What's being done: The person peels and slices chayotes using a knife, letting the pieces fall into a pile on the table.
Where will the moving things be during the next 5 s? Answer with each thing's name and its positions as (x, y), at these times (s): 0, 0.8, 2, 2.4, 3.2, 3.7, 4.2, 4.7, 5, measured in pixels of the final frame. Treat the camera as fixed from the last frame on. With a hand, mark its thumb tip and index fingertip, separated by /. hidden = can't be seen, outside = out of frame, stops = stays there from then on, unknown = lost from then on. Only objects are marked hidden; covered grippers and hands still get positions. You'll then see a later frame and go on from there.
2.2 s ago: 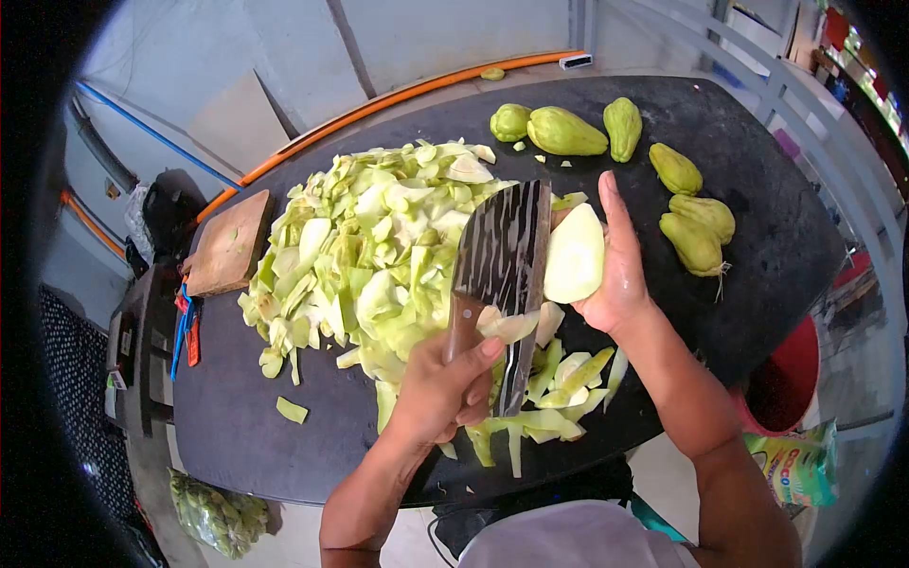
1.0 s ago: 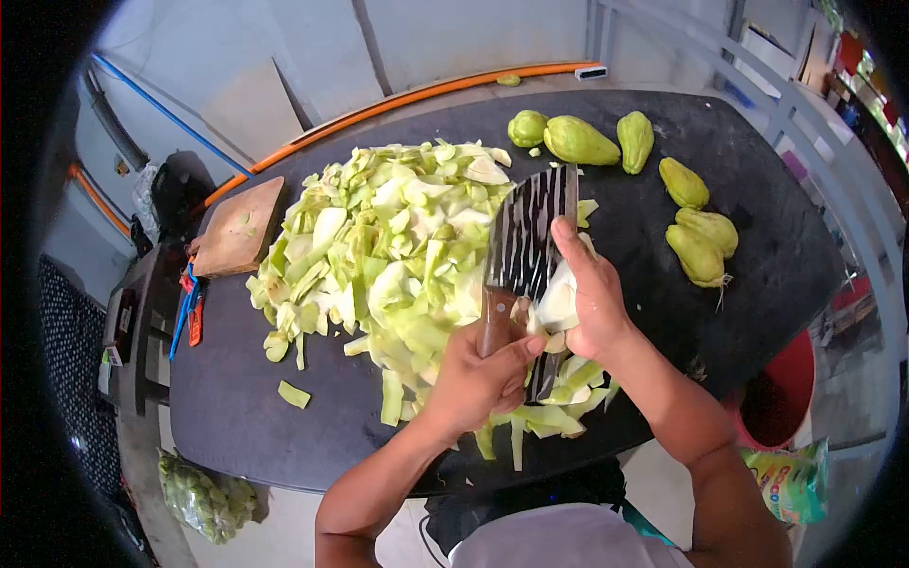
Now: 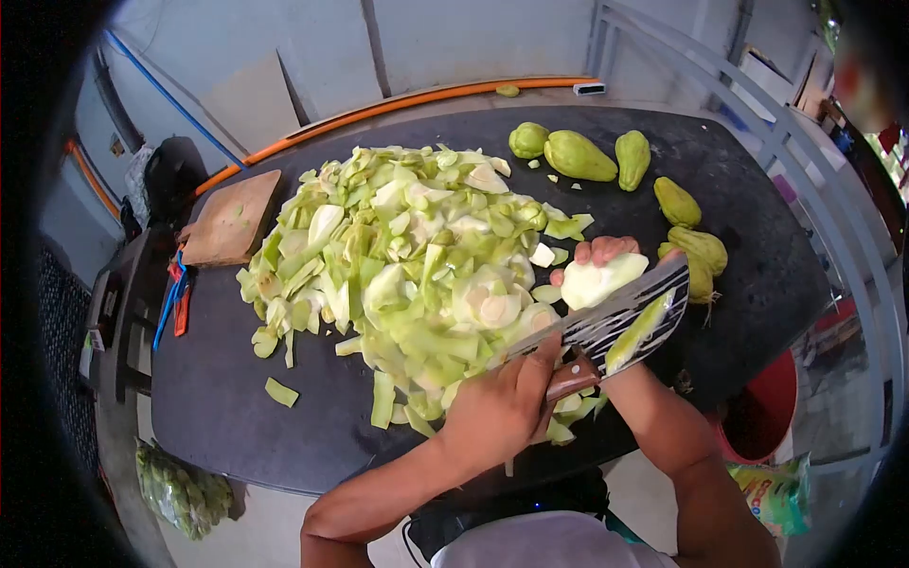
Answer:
cleaver with striped blade and wooden handle: (618, 324) (602, 300) (432, 220) (417, 205) (339, 211) (340, 213) (360, 211) (568, 318) (583, 332)
peeled white chayote piece: (599, 280) (561, 290) (797, 309) (745, 420) hidden hidden hidden hidden hidden
large green chayote: (578, 156) (578, 156) (578, 156) (578, 156) (573, 154) (585, 153) (590, 246) (551, 253) (548, 264)
left hand: (551, 394)/(550, 331) (539, 371)/(542, 312) (436, 300)/(432, 279) (389, 258)/(404, 280) (351, 263)/(357, 281) (354, 269)/(364, 280) (374, 278)/(378, 280) (481, 360)/(488, 303) (508, 352)/(514, 310)
right hand: (665, 255)/(616, 259) (627, 262)/(572, 275) (825, 282)/(817, 241) (770, 402)/(765, 402) (572, 170)/(571, 131) (558, 153)/(580, 118) (618, 216)/(579, 215) (546, 292)/(550, 245) (544, 293)/(545, 244)

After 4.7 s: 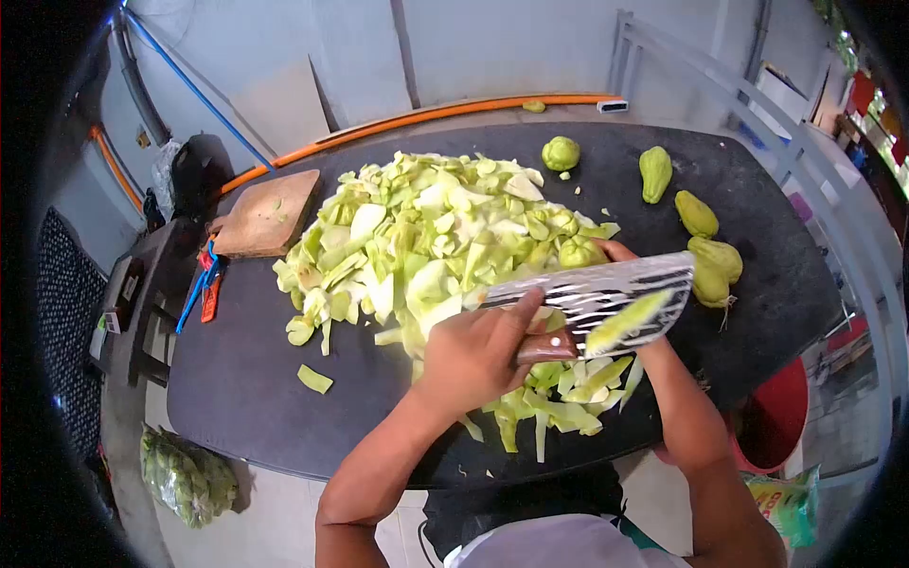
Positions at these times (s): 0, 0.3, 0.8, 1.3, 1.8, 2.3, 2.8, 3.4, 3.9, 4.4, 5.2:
cleaver with striped blade and wooden handle: (604, 304) (617, 317) (607, 326) (474, 225) (497, 219) (606, 304) (534, 225) (490, 207) (582, 293) (595, 313) (483, 229)
large green chayote: (581, 257) (579, 267) (575, 271) (607, 252) (604, 232) (588, 252) (593, 247) (599, 250) (567, 232) (562, 246) (587, 250)
left hand: (523, 344)/(536, 288) (549, 336)/(558, 295) (526, 345)/(547, 293) (423, 274)/(420, 250) (471, 310)/(462, 262) (544, 343)/(583, 301) (501, 309)/(483, 250) (471, 295)/(449, 245) (546, 363)/(517, 276) (559, 374)/(541, 286) (449, 283)/(429, 256)
right hand: (581, 286)/(584, 245) (580, 287)/(580, 244) (577, 294)/(581, 248) (624, 237)/(619, 210) (639, 199)/(591, 201) (619, 228)/(573, 229) (633, 209)/(600, 207) (653, 213)/(591, 209) (576, 264)/(562, 241) (568, 277)/(568, 240) (579, 280)/(582, 226)

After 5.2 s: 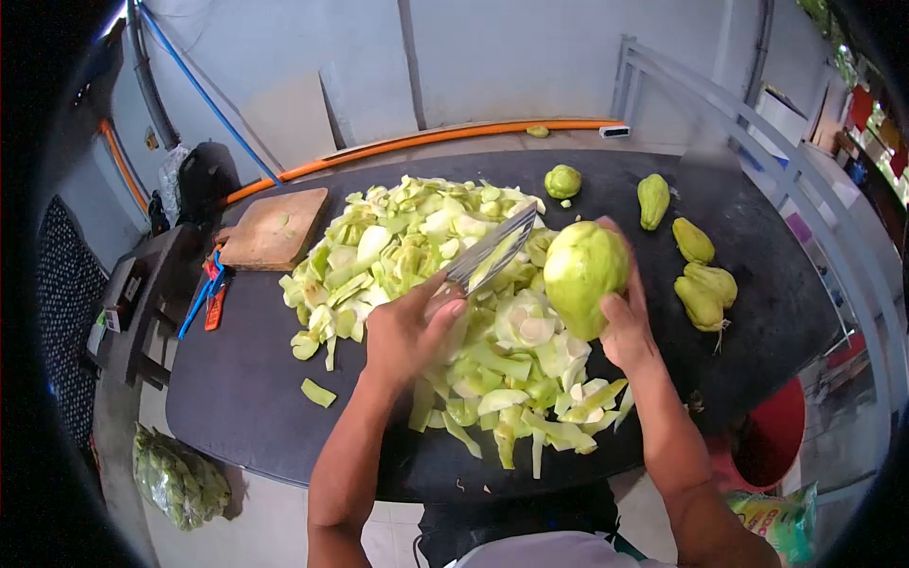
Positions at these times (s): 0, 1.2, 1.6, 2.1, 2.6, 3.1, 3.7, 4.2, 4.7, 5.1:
cleaver with striped blade and wooden handle: (487, 256) (494, 278) (563, 301) (606, 348) (515, 293) (604, 359) (487, 271) (549, 277) (596, 343) (553, 312)
large green chayote: (585, 277) (589, 299) (577, 295) (564, 291) (572, 310) (559, 303) (573, 299) (583, 308) (574, 291) (574, 288)
left hand: (454, 306)/(435, 280) (468, 339)/(448, 283) (524, 364)/(506, 300) (546, 399)/(540, 316) (485, 339)/(469, 292) (549, 413)/(557, 328) (450, 319)/(435, 283) (520, 348)/(496, 296) (564, 394)/(560, 323) (521, 366)/(504, 299)
right hand: (577, 306)/(581, 255) (582, 320)/(579, 281) (567, 311)/(571, 283) (570, 322)/(577, 277) (555, 333)/(566, 289) (557, 326)/(570, 290) (564, 317)/(567, 284) (624, 271)/(586, 261) (602, 273)/(553, 269) (614, 276)/(571, 270)

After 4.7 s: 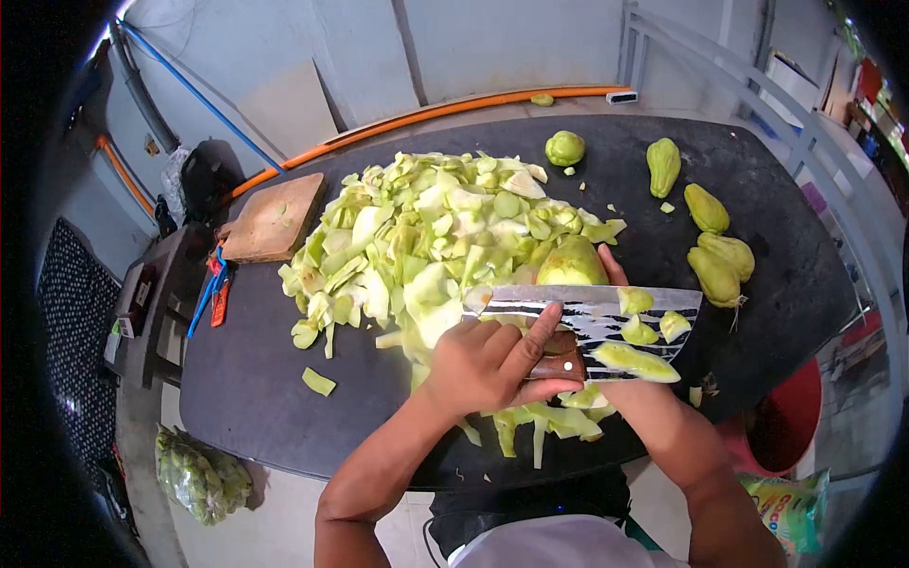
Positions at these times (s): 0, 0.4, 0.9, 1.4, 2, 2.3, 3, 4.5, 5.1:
cleaver with striped blade and wooden handle: (596, 327) (550, 291) (594, 332) (564, 324) (517, 284) (479, 248) (615, 335) (624, 340) (577, 316)
large green chayote: (572, 267) (574, 264) (575, 261) (573, 259) (588, 300) (584, 291) (591, 266) (589, 264) (586, 251)
left hand: (563, 382)/(554, 305) (516, 352)/(494, 279) (552, 394)/(546, 305) (523, 383)/(511, 293) (491, 348)/(471, 278) (461, 301)/(437, 260) (572, 393)/(562, 314) (571, 402)/(568, 317) (539, 384)/(528, 296)
right hand: (604, 246)/(547, 244) (618, 249)/(570, 243) (605, 246)/(565, 242) (608, 240)/(565, 238) (579, 285)/(566, 240) (601, 250)/(566, 240) (626, 251)/(577, 244) (621, 248)/(573, 243) (621, 245)/(567, 243)

